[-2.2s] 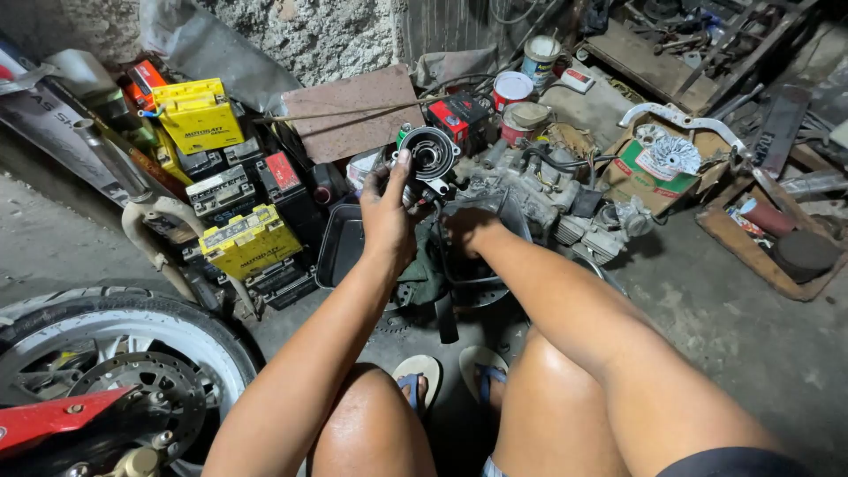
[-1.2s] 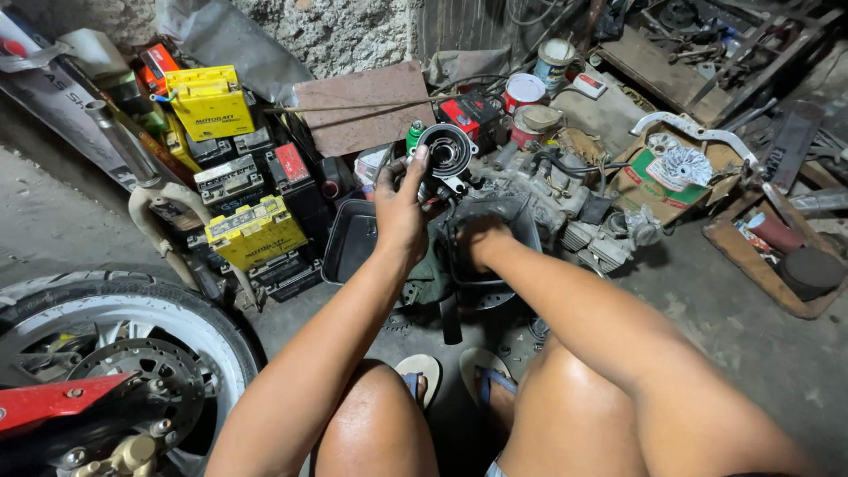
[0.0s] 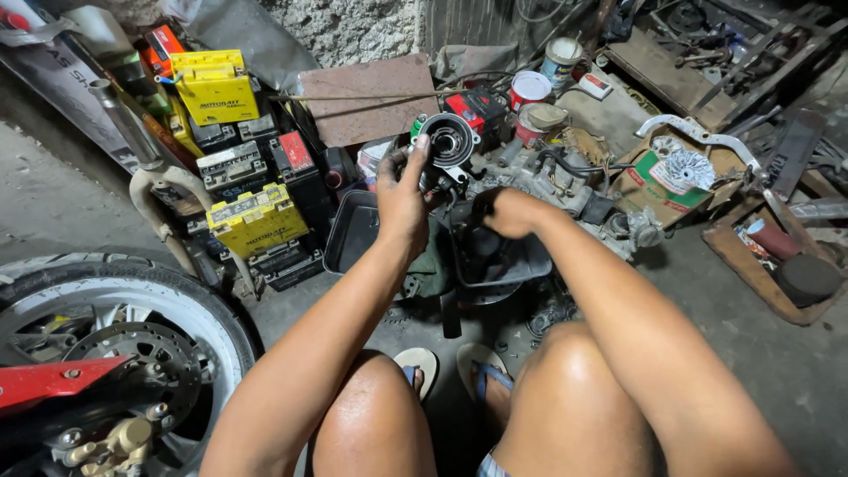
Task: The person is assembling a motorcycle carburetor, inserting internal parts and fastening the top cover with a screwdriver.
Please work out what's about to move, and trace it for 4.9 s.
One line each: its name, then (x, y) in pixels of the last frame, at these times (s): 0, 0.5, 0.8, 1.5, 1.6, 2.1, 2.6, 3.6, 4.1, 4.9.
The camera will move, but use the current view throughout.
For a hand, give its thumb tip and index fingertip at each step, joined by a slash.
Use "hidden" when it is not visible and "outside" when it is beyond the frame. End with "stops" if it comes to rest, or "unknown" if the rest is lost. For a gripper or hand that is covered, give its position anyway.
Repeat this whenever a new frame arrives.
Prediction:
metal carburetor body: (441, 150) (438, 149) (431, 151) (416, 148) (416, 146) (422, 149) (443, 154) (441, 160) (443, 158) (426, 151)
round black carburetor top cover: (484, 242) (502, 181) (496, 178) hidden hidden hidden hidden hidden hidden hidden
metal coil spring: hidden hidden hidden hidden hidden hidden (519, 122) (474, 137) (463, 145) (435, 143)
left hand: (426, 137)/(417, 152) (424, 135)/(413, 148) (413, 134)/(406, 148) (393, 133)/(389, 148) (394, 133)/(390, 147) (404, 125)/(399, 141) (423, 141)/(414, 151) (424, 147)/(413, 154) (431, 142)/(408, 150) (435, 145)/(405, 146)
right hand: (483, 221)/(483, 220) (515, 171)/(518, 161) (512, 164)/(514, 162) (450, 231)/(460, 228) (446, 228)/(457, 228) (475, 183)/(483, 183) (480, 138)/(506, 116) (449, 148)/(463, 126) (449, 154)/(454, 129) (445, 164)/(437, 145)

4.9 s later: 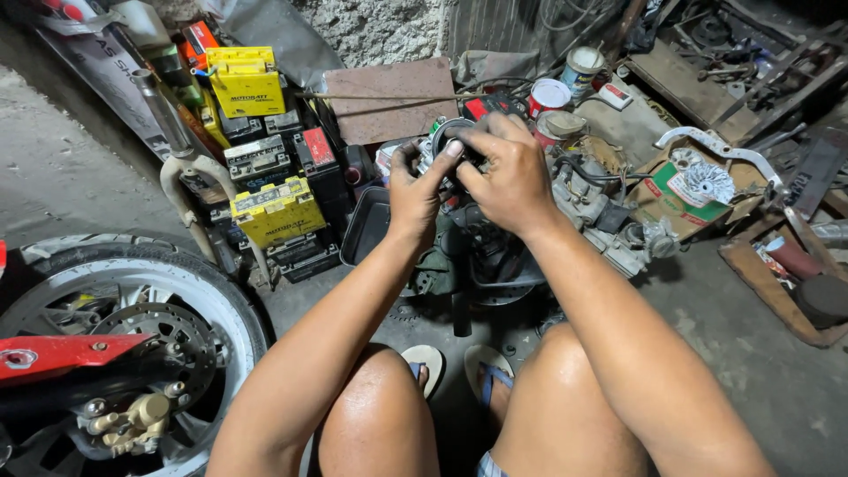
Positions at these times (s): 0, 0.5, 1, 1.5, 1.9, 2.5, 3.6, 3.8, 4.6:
metal carburetor body: (445, 148) (438, 154) (433, 157) (429, 157) (426, 158) (447, 163) (448, 170) (447, 172) (432, 155)
round black carburetor top cover: hidden hidden hidden hidden hidden (485, 116) (463, 152) (464, 156) (464, 148)
metal coil spring: (454, 140) (441, 144) (430, 147) (426, 144) (424, 147) (447, 154) hidden hidden hidden
left hand: (455, 143)/(425, 143) (429, 131)/(417, 143) (421, 130)/(415, 144) (416, 130)/(408, 147) (405, 138)/(404, 155) (461, 147)/(403, 149) (413, 135)/(421, 136) (415, 128)/(421, 128) (480, 152)/(426, 143)
right hand: (463, 162)/(457, 142) (494, 139)/(499, 120) (497, 152)/(478, 159) (463, 272)/(474, 250) (452, 260)/(474, 237) (500, 129)/(488, 93) (462, 182)/(459, 137) (468, 188)/(459, 139) (470, 181)/(470, 128)

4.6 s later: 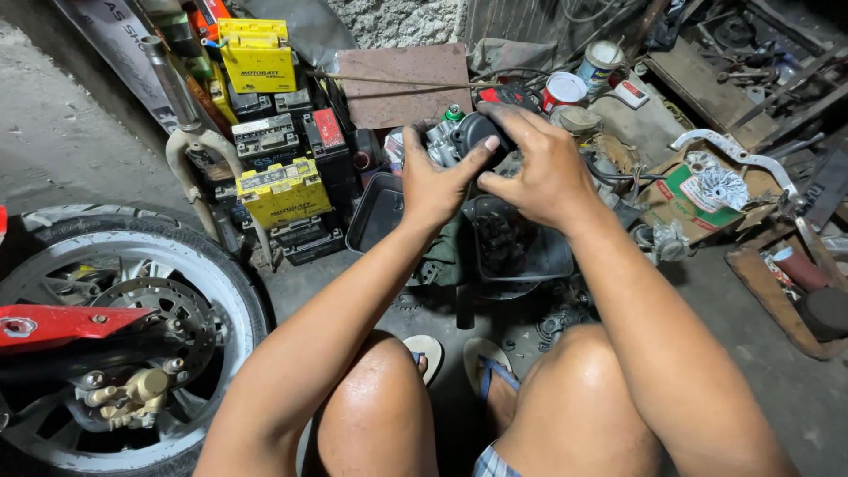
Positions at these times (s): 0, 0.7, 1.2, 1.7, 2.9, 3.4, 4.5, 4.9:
left hand: (498, 142)/(441, 130) (495, 151)/(438, 128) (495, 155)/(440, 141) (481, 139)/(428, 144) (483, 143)/(427, 144) stops
right hand: (485, 172)/(489, 117) (485, 155)/(477, 117) (489, 164)/(489, 124) (525, 196)/(525, 181) (467, 229)/(475, 217) (487, 252)/(483, 234) (476, 238)/(482, 224) (495, 251)/(486, 232)

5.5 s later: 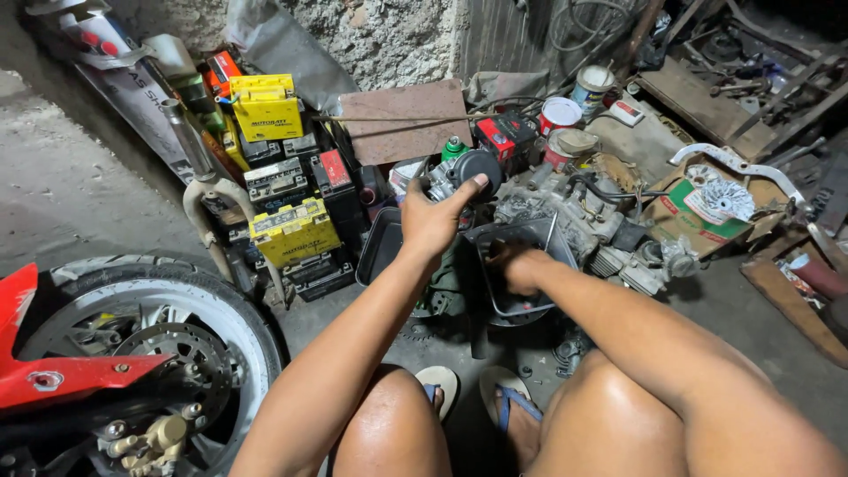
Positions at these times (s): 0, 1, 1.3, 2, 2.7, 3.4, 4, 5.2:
right hand: (512, 283)/(492, 260) (495, 304)/(501, 289) (505, 297)/(508, 287) (499, 296)/(495, 279) (492, 296)/(495, 280) (502, 295)/(509, 284) (496, 293)/(498, 282) (501, 253)/(510, 259)

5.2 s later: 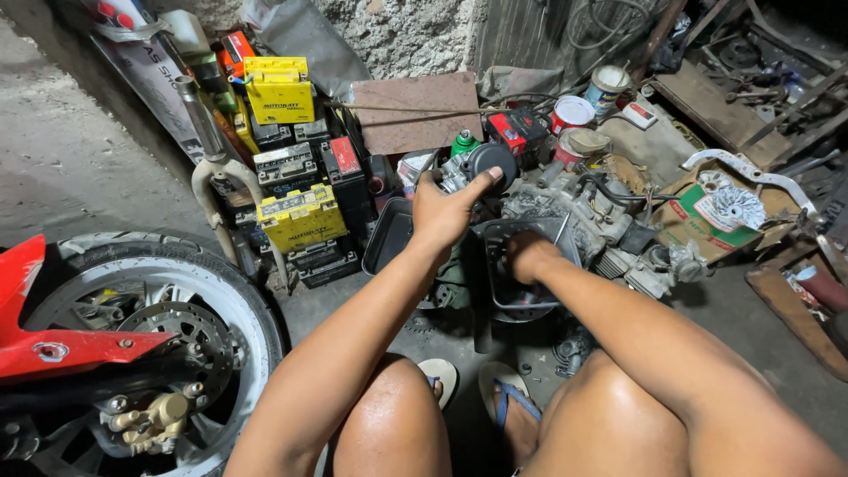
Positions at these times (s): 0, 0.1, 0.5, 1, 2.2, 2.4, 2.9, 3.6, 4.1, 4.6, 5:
right hand: (507, 249)/(515, 257) (502, 252)/(509, 254) (492, 256)/(494, 249) (490, 260)/(494, 250) (490, 262)/(493, 255) (491, 257)/(495, 247) (510, 247)/(514, 246) (517, 250)/(518, 252) (519, 253)/(521, 252) (514, 250)/(515, 247) (509, 253)/(513, 252)

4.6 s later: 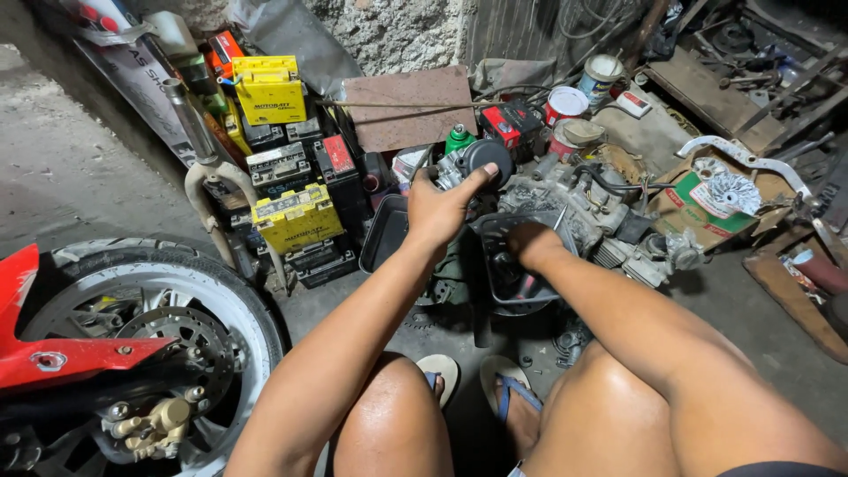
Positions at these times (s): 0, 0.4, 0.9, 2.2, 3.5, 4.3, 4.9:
metal carburetor body: (453, 170) (454, 171) (455, 171) (444, 163) (477, 170) stops
round black carburetor top cover: (488, 162) (488, 162) (488, 163) (473, 149) (506, 155) stops
dark-handled screwdriver: (534, 270) (534, 270) (534, 270) (534, 270) hidden (520, 244) (517, 239)
left hand: (491, 168)/(439, 173) (491, 169)/(439, 174) (492, 170)/(441, 175) (480, 152)/(438, 165) (510, 162)/(461, 164) stops
right hand: (513, 243)/(513, 240) (508, 246)/(511, 245) (507, 244)/(511, 241) (521, 261)/(531, 264) (569, 270)/(554, 266) (532, 285)/(517, 247) (528, 268)/(531, 237)

